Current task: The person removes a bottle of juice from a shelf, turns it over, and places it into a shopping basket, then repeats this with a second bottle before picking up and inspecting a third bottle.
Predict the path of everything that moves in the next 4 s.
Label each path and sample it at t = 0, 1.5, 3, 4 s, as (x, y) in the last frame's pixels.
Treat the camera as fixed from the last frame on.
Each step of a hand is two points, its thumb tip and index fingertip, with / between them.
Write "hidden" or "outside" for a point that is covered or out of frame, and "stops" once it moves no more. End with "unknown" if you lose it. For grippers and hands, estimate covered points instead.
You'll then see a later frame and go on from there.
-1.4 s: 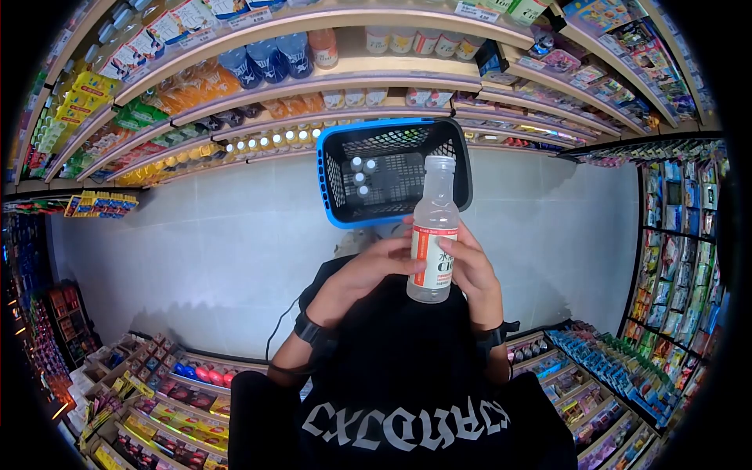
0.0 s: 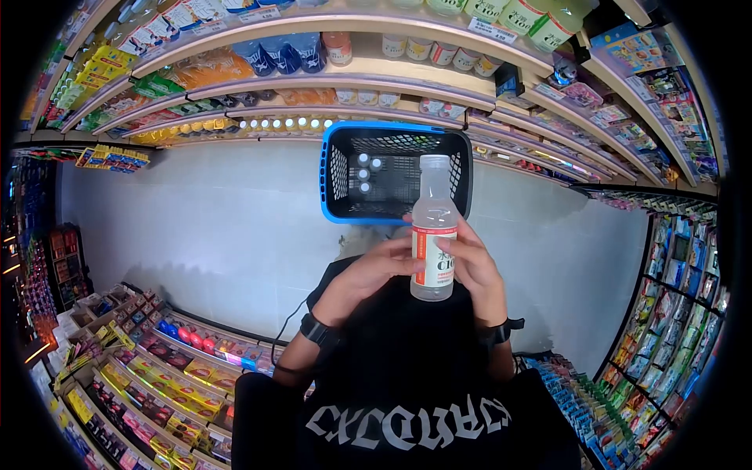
pale juice bottle with red and white label: (434, 230) (460, 191) (469, 209) (434, 213)
left hand: (421, 264)/(436, 243) (462, 228)/(458, 196) (466, 218)/(473, 213) (431, 225)/(429, 210)
right hand: (439, 242)/(425, 202) (471, 204)/(448, 161) (482, 202)/(458, 180) (457, 180)/(449, 184)

